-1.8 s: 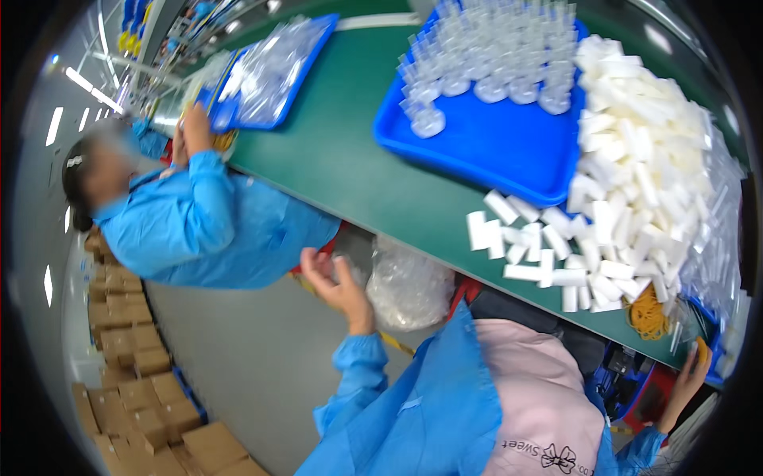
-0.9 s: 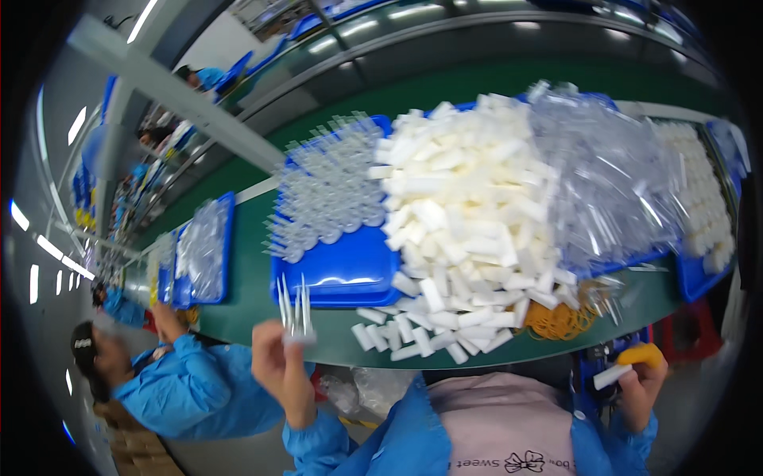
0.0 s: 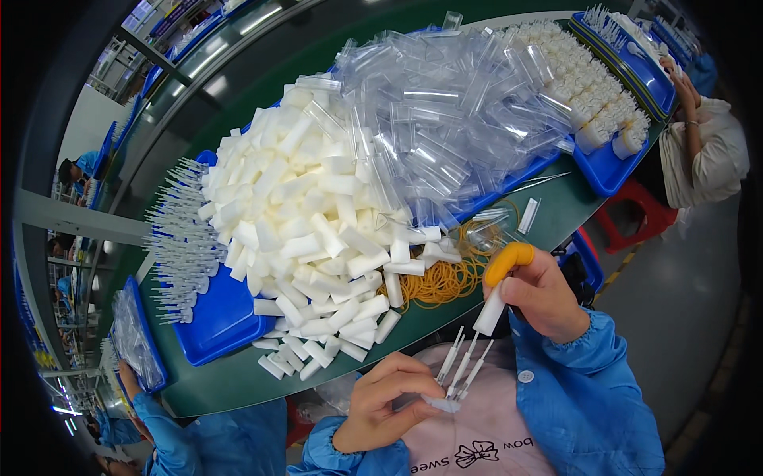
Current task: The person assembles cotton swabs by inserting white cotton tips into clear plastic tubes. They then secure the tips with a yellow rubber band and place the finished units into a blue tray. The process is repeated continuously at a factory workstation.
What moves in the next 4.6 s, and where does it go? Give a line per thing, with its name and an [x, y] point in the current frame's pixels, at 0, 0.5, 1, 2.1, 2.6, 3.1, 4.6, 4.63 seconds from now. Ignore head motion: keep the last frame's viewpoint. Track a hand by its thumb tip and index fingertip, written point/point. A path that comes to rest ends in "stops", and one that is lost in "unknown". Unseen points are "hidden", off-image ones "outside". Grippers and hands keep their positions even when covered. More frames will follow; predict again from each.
pronged plastic holder: [454, 383] [449, 376] [391, 354] [346, 363] [404, 387] [444, 379] [236, 407] [236, 412]
white foam tip: [490, 311] [461, 379] [403, 340] [346, 351] [405, 385] [448, 377] hidden hidden
white foam tip: [441, 251] [441, 251] [441, 251] [434, 256] [481, 288] [463, 313] hidden hidden
left hand: [438, 407]/[439, 389] [435, 397]/[435, 381] [390, 371]/[372, 360] [331, 381]/[316, 375] [383, 407]/[381, 406] [410, 416]/[428, 403] [217, 439]/[203, 434] [219, 445]/[205, 441]
right hand: [501, 288]/[488, 277] [470, 365]/[462, 347] [551, 225]/[542, 207] [450, 273]/[452, 255] [507, 291]/[492, 235] [482, 289]/[462, 281] [176, 380]/[158, 362] [172, 368]/[160, 356]

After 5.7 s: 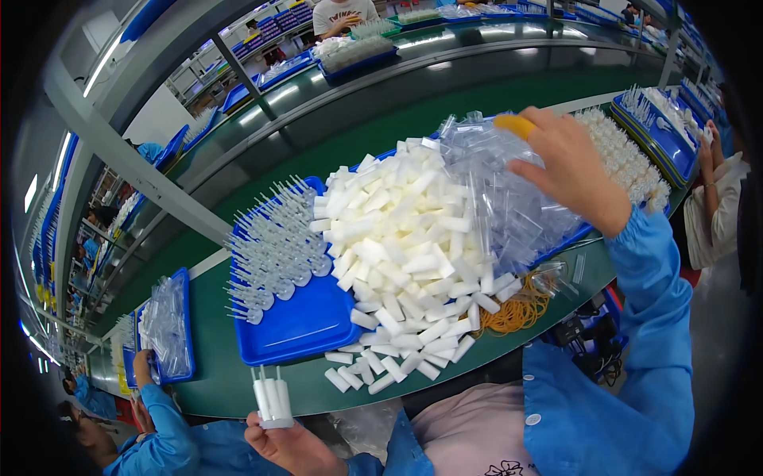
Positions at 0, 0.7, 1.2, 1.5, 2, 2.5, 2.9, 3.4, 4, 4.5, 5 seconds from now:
pronged plastic holder: [273, 405] [325, 375] [480, 381] [478, 382] [479, 367] [451, 353] [437, 358] [466, 376] [467, 364] [466, 364] [458, 375]
white foam tip: hidden [485, 226] [508, 308] [508, 309] [501, 342] [461, 347] hidden hidden hidden hidden hidden
white foam tip: hidden hidden hidden hidden hidden hidden [480, 262] [464, 287] [466, 317] [461, 343] hidden
left hand: [266, 431]/[253, 422] [320, 399]/[306, 401] [465, 412]/[463, 417] [459, 411]/[470, 410] [468, 398]/[478, 388] [445, 373]/[432, 360] [433, 385]/[410, 369] [459, 403]/[440, 387] [459, 398]/[465, 383] [465, 394]/[466, 375] [448, 399]/[433, 384]
right hand: [515, 167]/[519, 146] [514, 223]/[509, 211] [516, 292]/[505, 287] [517, 290]/[505, 286] [513, 324]/[503, 317] [469, 276]/[468, 253] [469, 265]/[460, 247] [475, 277]/[446, 260] [480, 299]/[456, 290] [483, 338]/[469, 330] [468, 343]/[453, 325]

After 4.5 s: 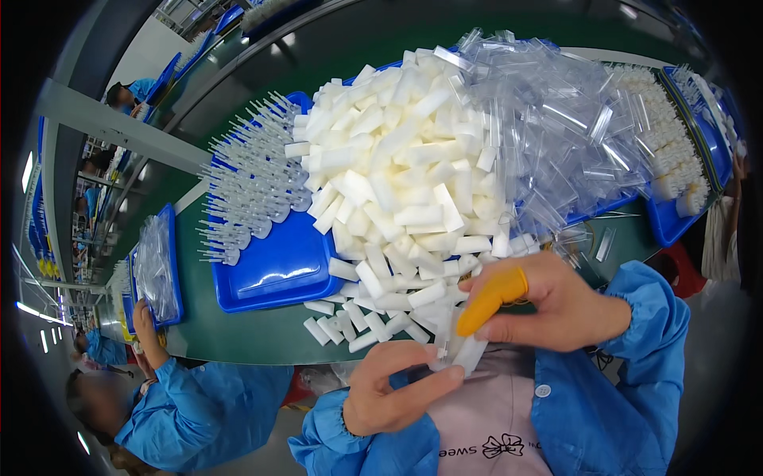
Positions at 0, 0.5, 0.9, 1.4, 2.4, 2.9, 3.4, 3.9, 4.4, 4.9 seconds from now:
pronged plastic holder: [459, 352] [448, 361] [367, 346] [418, 366] [452, 360] [457, 357] [457, 349] [461, 355] [477, 370] [490, 365]
white foam tip: hidden hidden hidden [435, 266] [458, 298] [468, 277] [476, 307] [483, 312] [491, 370] hidden
left hand: [452, 384]/[456, 371] [432, 385]/[415, 369] [376, 372]/[358, 367] [403, 386]/[389, 377] [434, 389]/[431, 376] [438, 384]/[434, 371] [434, 383]/[444, 372] [435, 386]/[451, 376] [449, 398]/[450, 391] [479, 388]/[487, 384]
right hand: [485, 332]/[469, 318] [465, 337]/[449, 311] [424, 276]/[441, 254] [452, 257]/[436, 228] [479, 277]/[448, 233] [492, 253]/[467, 192] [487, 302]/[458, 271] [491, 303]/[462, 264] [504, 363]/[476, 331] [492, 365]/[456, 292]

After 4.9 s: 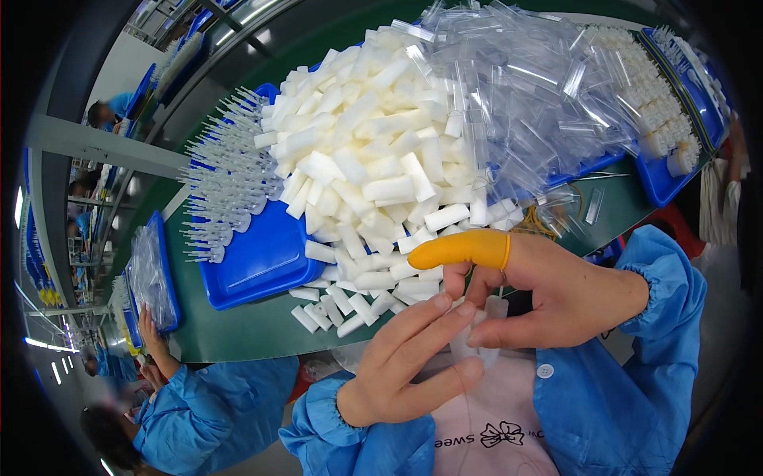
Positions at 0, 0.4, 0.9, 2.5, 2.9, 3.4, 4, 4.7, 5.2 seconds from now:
pronged plastic holder: [475, 339] [478, 344] [444, 346] [468, 307] [465, 305] [458, 305] [456, 302] [463, 306] [468, 307]
clear plastic sleeve: hidden hidden hidden [538, 278] [534, 290] [524, 285] [517, 287] [511, 289] [517, 283]
left hand: [469, 365]/[473, 360] [472, 369]/[453, 369] [456, 377]/[336, 333] [471, 339]/[450, 294] [469, 334]/[452, 296] [459, 327]/[453, 303] [464, 326]/[439, 291] [464, 331]/[465, 314] [459, 333]/[470, 314]
right hand: [476, 339]/[429, 262] [481, 350]/[433, 268] [467, 381]/[448, 313] [557, 292]/[559, 239] [547, 306]/[549, 246] [533, 305]/[535, 258] [521, 296]/[520, 255] [536, 283]/[526, 259] [533, 277]/[524, 251]

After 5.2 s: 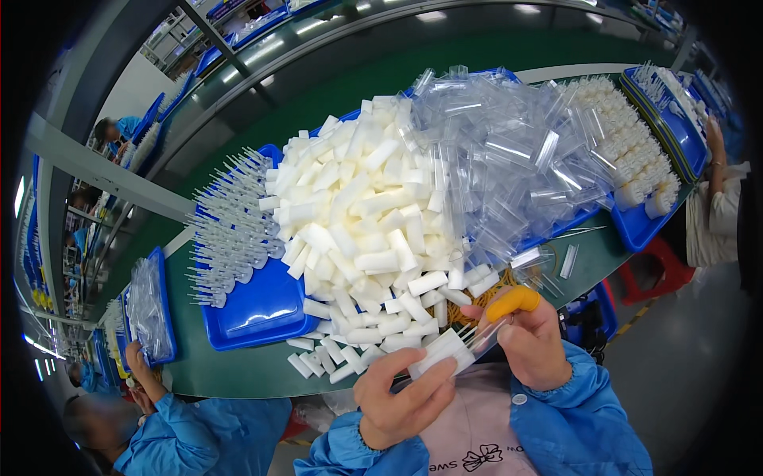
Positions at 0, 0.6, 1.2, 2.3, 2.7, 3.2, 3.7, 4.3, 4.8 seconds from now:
pronged plastic holder: [444, 359] [446, 352] [445, 345] [464, 371] [436, 351] [399, 344] [401, 343] [400, 343] [414, 341]
clear plastic sleeve: [485, 339] [488, 335] [497, 327] [493, 354] hidden hidden hidden hidden hidden
left hand: [437, 381]/[444, 366] [442, 374]/[448, 358] [445, 380]/[408, 322] [456, 406]/[436, 367] [426, 384]/[397, 338] [381, 377]/[355, 330] [380, 376]/[359, 331] [379, 376]/[356, 330] [403, 369]/[374, 321]
right hand: [500, 334]/[491, 312] [505, 331]/[498, 310] [513, 329]/[517, 300] [496, 379]/[503, 356] [528, 317]/[536, 291] [517, 273]/[517, 250] [523, 266]/[525, 252] [543, 275]/[540, 256] [532, 299]/[545, 284]

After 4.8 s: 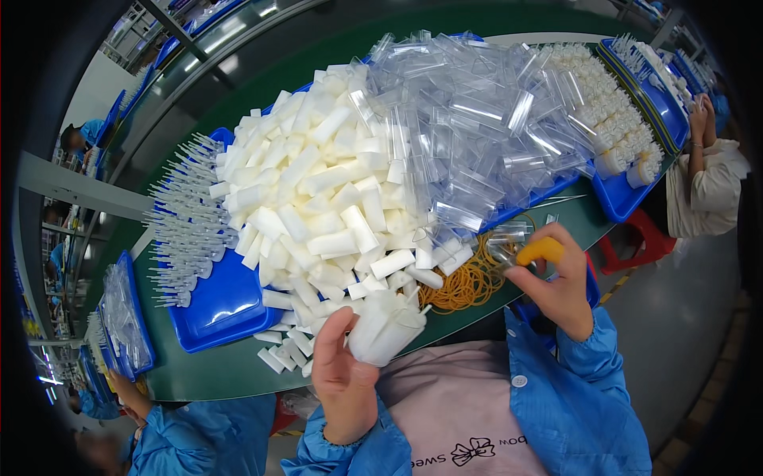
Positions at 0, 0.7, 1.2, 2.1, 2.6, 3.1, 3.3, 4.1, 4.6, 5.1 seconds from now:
pronged plastic holder: [384, 330] [456, 342] [461, 345] [440, 331] [441, 341] [450, 355] [411, 336] [400, 317] [412, 314] [436, 340]
clear plastic sleeve: [505, 252] [518, 313] [518, 317] [499, 316] [492, 335] [470, 355] [433, 339] hidden hidden hidden
clear plastic sleeve: hidden hidden hidden hidden hidden hidden hidden hidden [503, 243] [471, 303]
left hand: [374, 362]/[339, 309] [452, 380]/[429, 321] [455, 384]/[438, 329] [437, 367]/[407, 332] [432, 384]/[403, 339] [442, 394]/[415, 354] [406, 375]/[375, 335] [392, 353]/[372, 316] [397, 351]/[376, 311] [422, 374]/[406, 313]
right hand: [512, 274]/[525, 257] [542, 315]/[558, 224] [537, 322]/[555, 231] [523, 323]/[520, 284] [503, 346]/[513, 319] [484, 367]/[488, 336] [471, 311]/[475, 267] [469, 245]/[465, 211] [529, 241]/[519, 199] [492, 321]/[482, 271]

